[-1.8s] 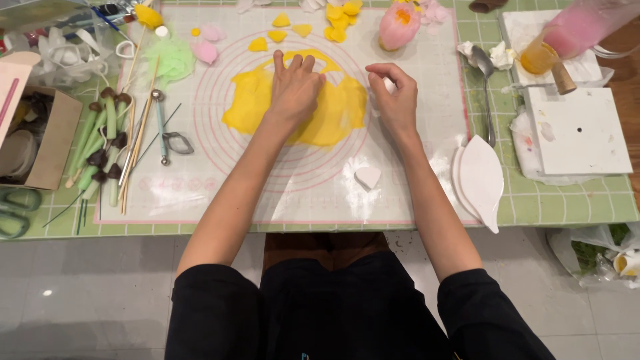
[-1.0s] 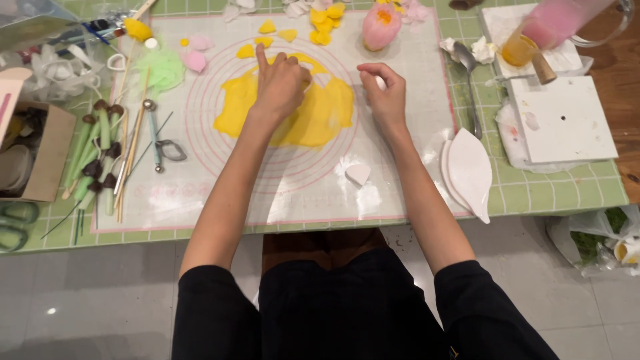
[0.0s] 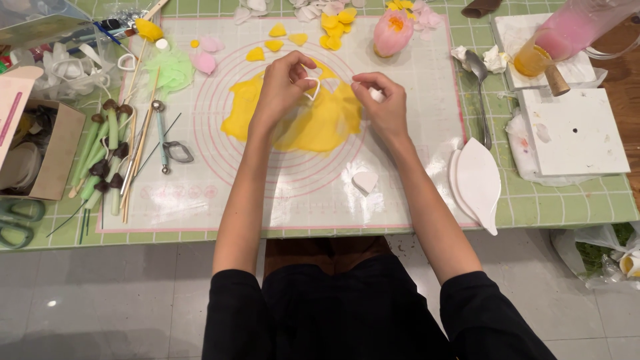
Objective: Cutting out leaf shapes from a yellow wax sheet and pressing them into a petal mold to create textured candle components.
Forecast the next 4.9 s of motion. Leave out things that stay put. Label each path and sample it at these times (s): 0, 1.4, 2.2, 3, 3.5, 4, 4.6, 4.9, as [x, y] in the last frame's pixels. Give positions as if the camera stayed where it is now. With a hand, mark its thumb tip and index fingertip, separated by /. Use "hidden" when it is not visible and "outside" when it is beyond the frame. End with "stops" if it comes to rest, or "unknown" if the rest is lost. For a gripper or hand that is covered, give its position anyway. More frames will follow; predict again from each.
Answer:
white petal-shaped outline cutter: [312, 88] [390, 91] stops
white concave petal mold half: [376, 94] [408, 94] [407, 91] [405, 91] [378, 102] [380, 101] [415, 83] [468, 84]
yellow wax petal: hidden [308, 89] hidden [318, 90] [352, 87] [350, 84] [343, 91] [342, 88]
left hand: [314, 84]/[309, 71] [293, 94]/[299, 76] [309, 88]/[310, 65] [314, 87]/[316, 67] [342, 86]/[341, 71] [343, 83]/[339, 66] [341, 86]/[335, 68] [336, 85]/[330, 66]
right hand: [357, 85]/[356, 79] [395, 84]/[400, 75] [394, 80]/[396, 71] [389, 79]/[390, 71] [349, 97]/[356, 93] [355, 94]/[357, 85] [401, 70]/[406, 71] [466, 54]/[461, 55]

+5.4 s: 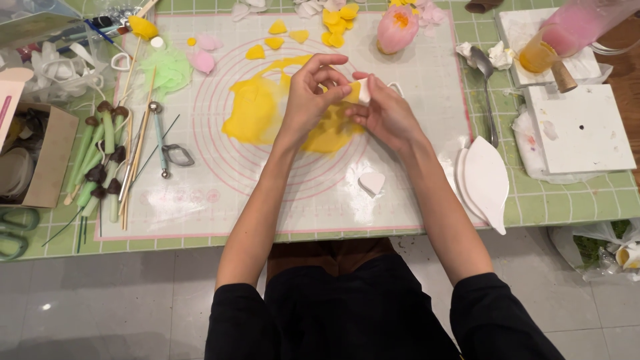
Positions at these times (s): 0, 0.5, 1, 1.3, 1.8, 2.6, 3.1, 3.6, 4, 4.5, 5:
white concave petal mold half: [361, 92] [354, 96] [356, 96] [354, 97] [356, 94] [360, 91] [383, 80] [364, 92] stops
yellow wax petal: [352, 92] [354, 96] [356, 95] [355, 96] [356, 94] [360, 90] [383, 79] [364, 91] stops
left hand: [348, 88]/[345, 61] [351, 91]/[350, 64] [350, 90]/[355, 68] [350, 93]/[354, 69] [351, 86]/[351, 67] [352, 87]/[351, 67] [374, 203]/[381, 173] [360, 83]/[360, 74] [358, 85]/[354, 81] [361, 86]/[358, 79] [349, 96]/[357, 100]
right hand: [374, 78]/[353, 78] [367, 82]/[343, 80] [368, 82]/[344, 80] [369, 78]/[344, 81] [368, 80]/[348, 79] [374, 79]/[355, 76] [400, 68]/[382, 59] [374, 78]/[356, 69] [379, 75]/[351, 71] [373, 77]/[350, 75] [378, 75]/[354, 72]

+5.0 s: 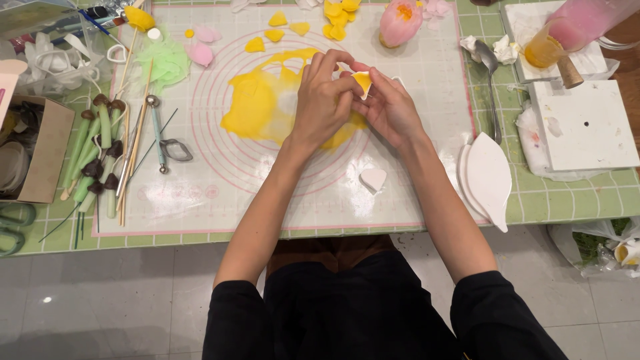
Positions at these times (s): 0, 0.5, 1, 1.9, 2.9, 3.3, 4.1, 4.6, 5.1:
white concave petal mold half: [363, 83] [384, 74] [373, 80] [359, 84] [357, 86] [354, 87] [361, 78] [364, 75] [373, 69]
white convex petal mold half: [373, 179] [373, 179] [359, 86] [361, 80] [357, 83] [354, 84] [361, 74] [358, 74] [348, 77]
yellow wax petal: [363, 82] [384, 72] [374, 78] hidden hidden hidden hidden hidden [372, 68]
left hand: [347, 90]/[356, 94] [372, 171]/[376, 142] [368, 106]/[367, 71] [366, 109]/[362, 58] [352, 84]/[352, 76] [347, 85]/[350, 79] [357, 71]/[335, 44] [359, 94]/[356, 56] [341, 80]/[342, 59]
right hand: [376, 69]/[352, 65] [403, 63]/[380, 56] [391, 62]/[362, 62] [369, 72]/[351, 60] [360, 84]/[350, 75] [357, 84]/[347, 76] [372, 71]/[355, 58] [380, 69]/[359, 54] [396, 61]/[369, 53]

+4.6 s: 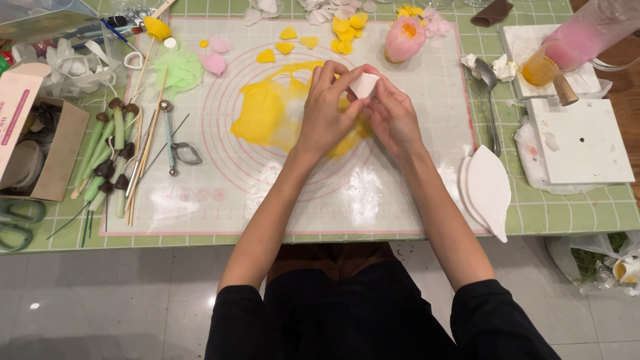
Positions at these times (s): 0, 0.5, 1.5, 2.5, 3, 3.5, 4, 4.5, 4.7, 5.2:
white petal-shaped outline cutter: [401, 94] [401, 94] [401, 94] [401, 94] [401, 94] [401, 94] [401, 94] [401, 94] [401, 94] [402, 109]
white concave petal mold half: [368, 87] [377, 81] [372, 94] [370, 91] [369, 92] [396, 71] [398, 75] [404, 74] [413, 73] [458, 90]
white convex petal mold half: [363, 85] [354, 87] [370, 180] stops
yellow wax petal: hidden [377, 80] [368, 94] [367, 91] [366, 91] [308, 49] [302, 23] [296, 30] stops
left hand: [363, 104]/[361, 69] [347, 90]/[348, 71] [359, 95]/[361, 82] [357, 89]/[352, 86] [359, 93]/[352, 92] [300, 57]/[295, 58] [296, 21]/[286, 21] [312, 58]/[315, 53] [351, 158]/[352, 148] [394, 114]/[398, 92]
right hand: [383, 81]/[364, 67] [399, 74]/[373, 66] [388, 90]/[369, 81] [382, 90]/[367, 73] [381, 87]/[364, 73] [418, 68]/[397, 58] [408, 72]/[398, 60] [412, 72]/[409, 52] [416, 74]/[418, 53] [480, 87]/[469, 74]

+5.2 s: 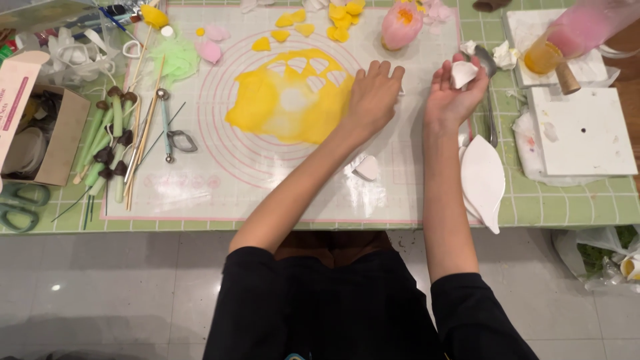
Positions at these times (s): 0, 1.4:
white petal-shaped outline cutter: [400, 91] [350, 87]
white concave petal mold half: [463, 74] [383, 91]
left hand: [395, 98]/[399, 75] [349, 94]/[352, 77]
right hand: [486, 70]/[476, 58] [364, 89]/[363, 73]

